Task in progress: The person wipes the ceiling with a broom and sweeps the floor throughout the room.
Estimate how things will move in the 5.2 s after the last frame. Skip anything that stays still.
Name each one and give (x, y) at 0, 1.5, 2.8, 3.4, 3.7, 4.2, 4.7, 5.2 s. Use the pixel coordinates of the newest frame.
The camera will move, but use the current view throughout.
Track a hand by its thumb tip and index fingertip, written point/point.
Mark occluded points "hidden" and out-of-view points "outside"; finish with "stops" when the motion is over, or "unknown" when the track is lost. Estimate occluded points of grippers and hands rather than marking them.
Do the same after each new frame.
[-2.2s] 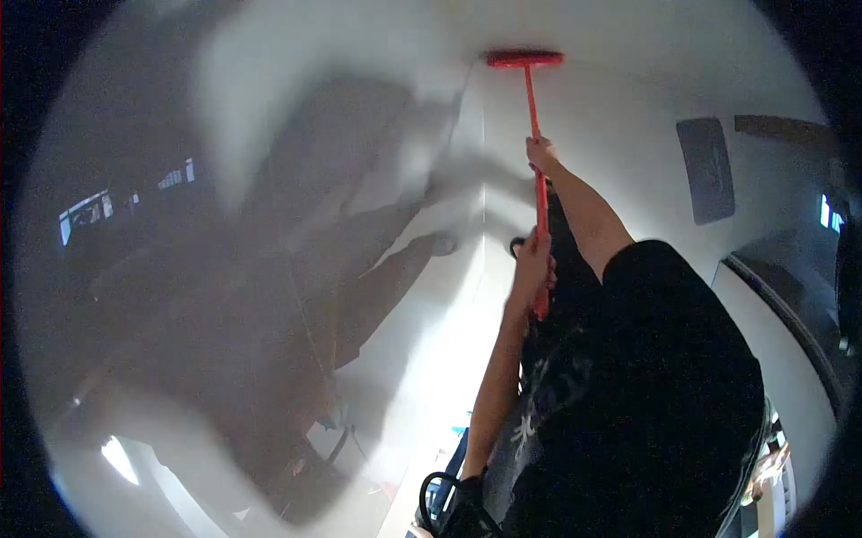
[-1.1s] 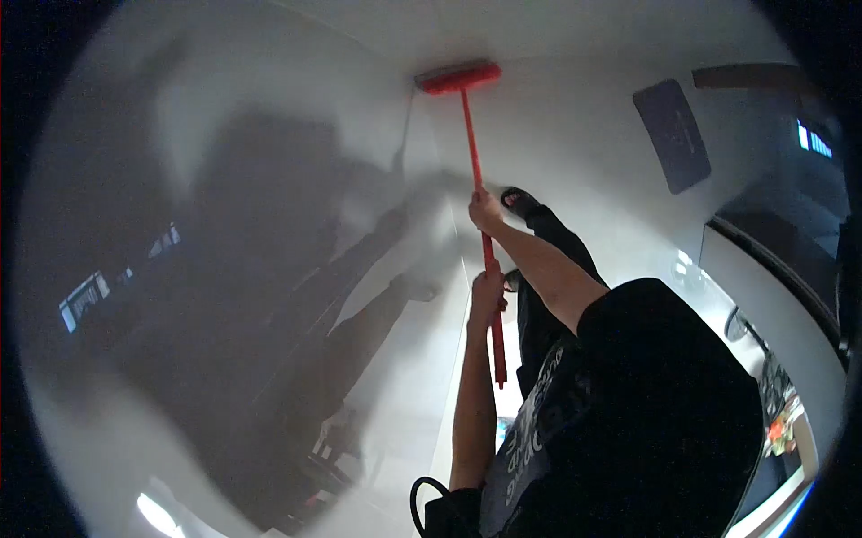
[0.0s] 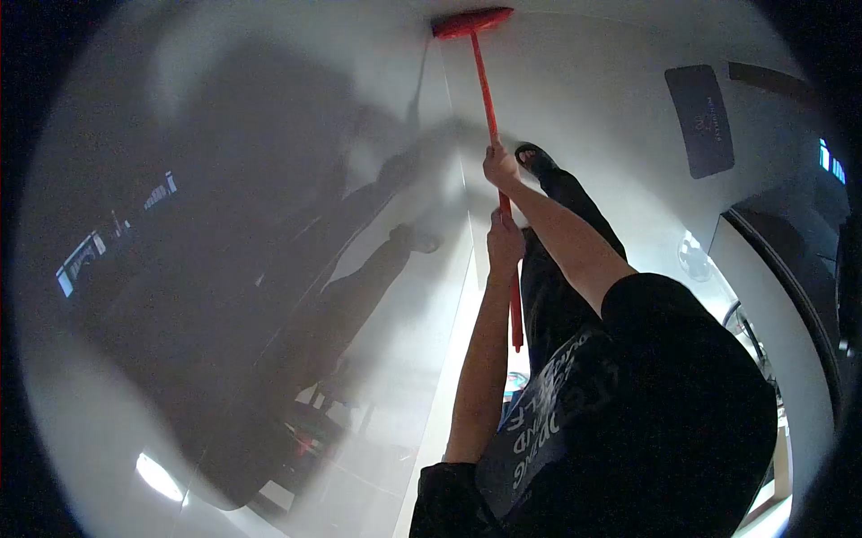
red long-handled broom: (490, 118) (507, 161) (540, 168) (539, 197) (595, 197) (625, 190) (569, 214) (531, 209)
left hand: (509, 212)/(501, 207) (529, 251)/(523, 248) (547, 267)/(547, 265) (538, 278)/(536, 277) (562, 270)/(560, 265) (587, 252)/(579, 251) (540, 295)/(537, 288) (543, 304)/(540, 299)
right hand: (486, 149)/(493, 134) (509, 209)/(511, 199) (524, 206)/(523, 209) (530, 216)/(535, 198) (571, 214)/(578, 203) (589, 193)/(593, 190) (542, 237)/(539, 236) (536, 241)/(529, 224)

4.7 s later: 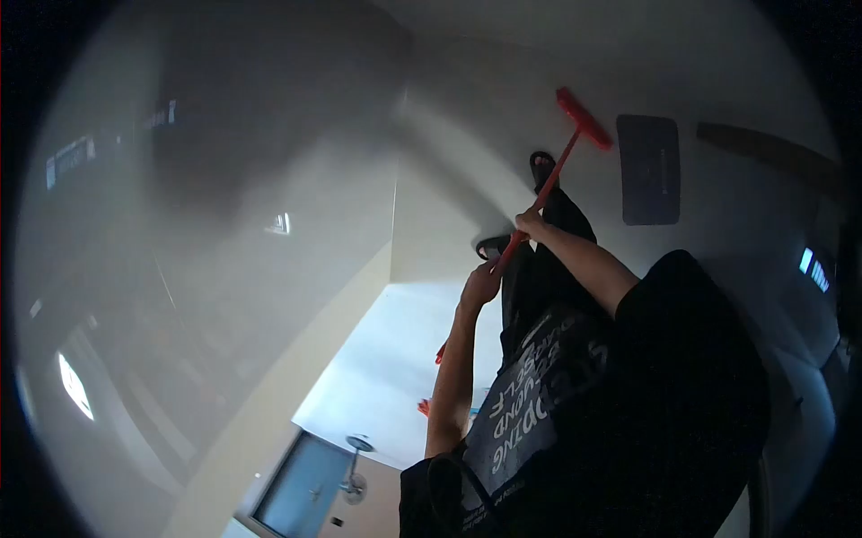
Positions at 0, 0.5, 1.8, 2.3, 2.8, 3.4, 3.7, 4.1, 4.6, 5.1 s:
red long-handled broom: (550, 186) (507, 180) (545, 254) (549, 304) (554, 292) (571, 276) (537, 319) (551, 307) (576, 283) (530, 329)
left hand: (504, 261)/(501, 259) (506, 277)/(503, 274) (538, 310)/(535, 306) (530, 387)/(528, 380) (519, 415)/(517, 407) (543, 376)/(541, 372) (513, 413)/(513, 407) (525, 395)/(523, 390) (552, 360)/(550, 351) (517, 427)/(518, 420)
right hand: (516, 219)/(513, 219) (509, 230)/(503, 213) (581, 532)/(584, 514) (537, 313)/(552, 303) (526, 309)/(533, 307) (549, 288)/(557, 275) (527, 352)/(525, 344) (530, 317)/(549, 299) (556, 292)/(563, 279) (519, 338)/(521, 338)

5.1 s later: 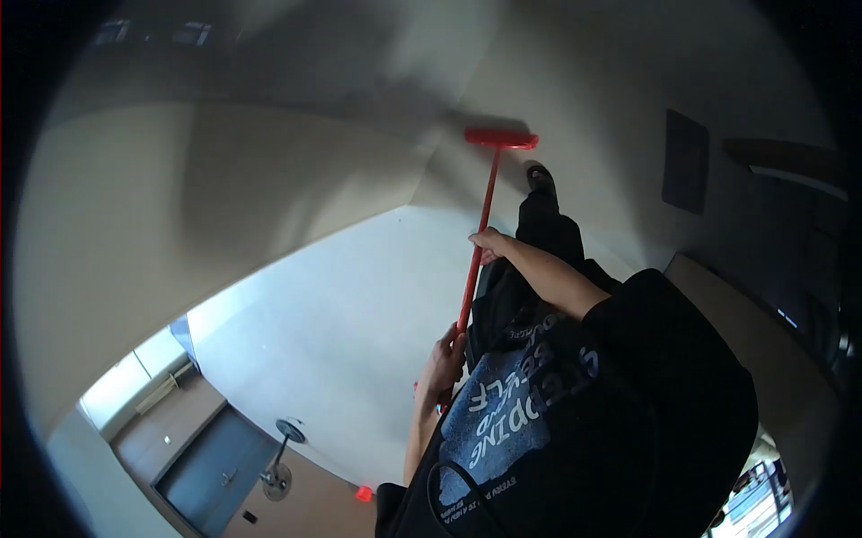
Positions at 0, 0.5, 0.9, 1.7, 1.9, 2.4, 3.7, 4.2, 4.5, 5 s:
red long-handled broom: (486, 208) (502, 174) (529, 160) (496, 197) (508, 186) (527, 171) (531, 197) (540, 234) (511, 259) (488, 264)
left hand: (462, 334)/(463, 330) (491, 290)/(479, 279) (505, 240)/(501, 237) (477, 289)/(473, 295) (487, 274)/(482, 278) (504, 250)/(499, 254) (497, 265)/(489, 262) (492, 277)/(484, 268) (442, 282)/(440, 274) (417, 297)/(413, 285)
right hand: (471, 241)/(474, 247) (494, 203)/(495, 204) (509, 185)/(518, 176) (481, 247)/(477, 240) (490, 224)/(499, 212) (506, 207)/(515, 200) (508, 219)/(509, 216) (508, 237)/(506, 236) (478, 252)/(479, 251) (453, 266)/(470, 255)

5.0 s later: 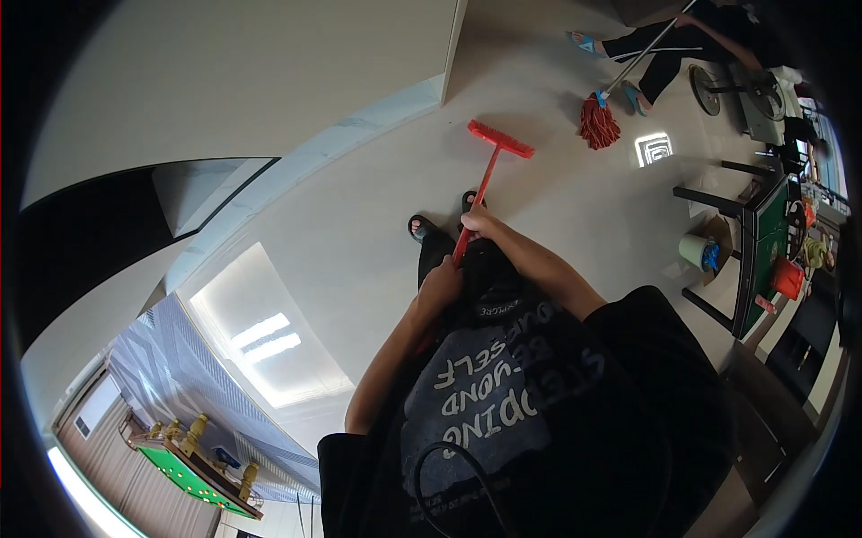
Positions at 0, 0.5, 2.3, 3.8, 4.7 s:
red long-handled broom: (483, 186) (481, 197) (485, 201) (479, 172) (522, 197)
left hand: (463, 272)/(449, 268) (464, 285)/(451, 281) (470, 288)/(459, 287) (473, 246)/(469, 236) (496, 281)/(487, 264)
right hand: (464, 221)/(466, 200) (464, 234)/(462, 241) (465, 242)/(464, 242) (465, 196)/(470, 196) (494, 226)/(498, 228)

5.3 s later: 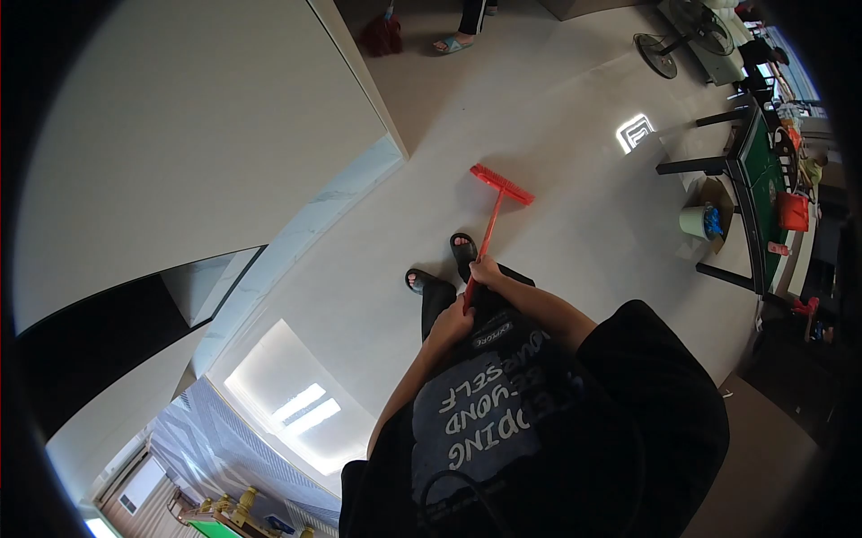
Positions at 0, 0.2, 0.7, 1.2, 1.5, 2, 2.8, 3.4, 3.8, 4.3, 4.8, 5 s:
red long-handled broom: (490, 229) (490, 227) (513, 165) (522, 138) (531, 125) (521, 128) (463, 74) (442, 37) (452, 21) (467, 42) (470, 36) (474, 35)
left hand: (473, 309)/(465, 301) (475, 304)/(468, 297) (523, 231)/(521, 228) (558, 196)/(561, 201) (575, 193)/(580, 201) (572, 196)/(568, 196) (493, 125)/(495, 138) (470, 75)/(473, 89) (481, 58)/(482, 81) (478, 70)/(486, 91) (485, 70)/(485, 91) (491, 63)/(484, 87)
right hand: (471, 265)/(474, 267) (471, 258)/(474, 259) (504, 197)/(503, 195) (519, 165)/(518, 165) (527, 148)/(524, 150) (522, 151)/(522, 151) (463, 105)/(462, 110) (448, 70)/(448, 75) (450, 47)/(450, 56) (464, 81)/(467, 87) (467, 70)/(472, 74) (470, 70)/(472, 74)

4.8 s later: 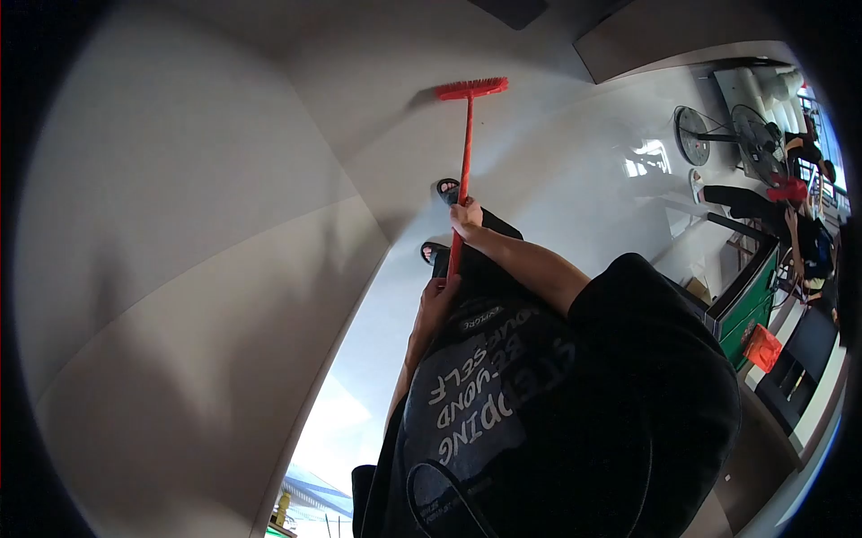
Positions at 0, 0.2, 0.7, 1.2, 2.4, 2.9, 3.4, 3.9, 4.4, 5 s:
red long-handled broom: (465, 172) (469, 176) (463, 191) (505, 171) (495, 218) (528, 292) (525, 381) (569, 429) (602, 445) (616, 443)
left hand: (455, 278)/(452, 285) (462, 277)/(453, 281) (456, 246)/(457, 259) (443, 186)/(455, 208) (471, 176)/(468, 181) (517, 252)/(510, 249) (522, 331)/(515, 323) (564, 393)/(562, 388) (599, 420)/(597, 419) (607, 414)/(603, 415)
right hand: (453, 207)/(459, 205) (456, 209)/(458, 208) (458, 197)/(460, 185) (519, 177)/(515, 186) (553, 339)/(546, 351) (538, 370)/(527, 370) (525, 462)/(517, 454) (557, 480)/(553, 476) (592, 479)/(591, 478) (628, 468)/(625, 466)

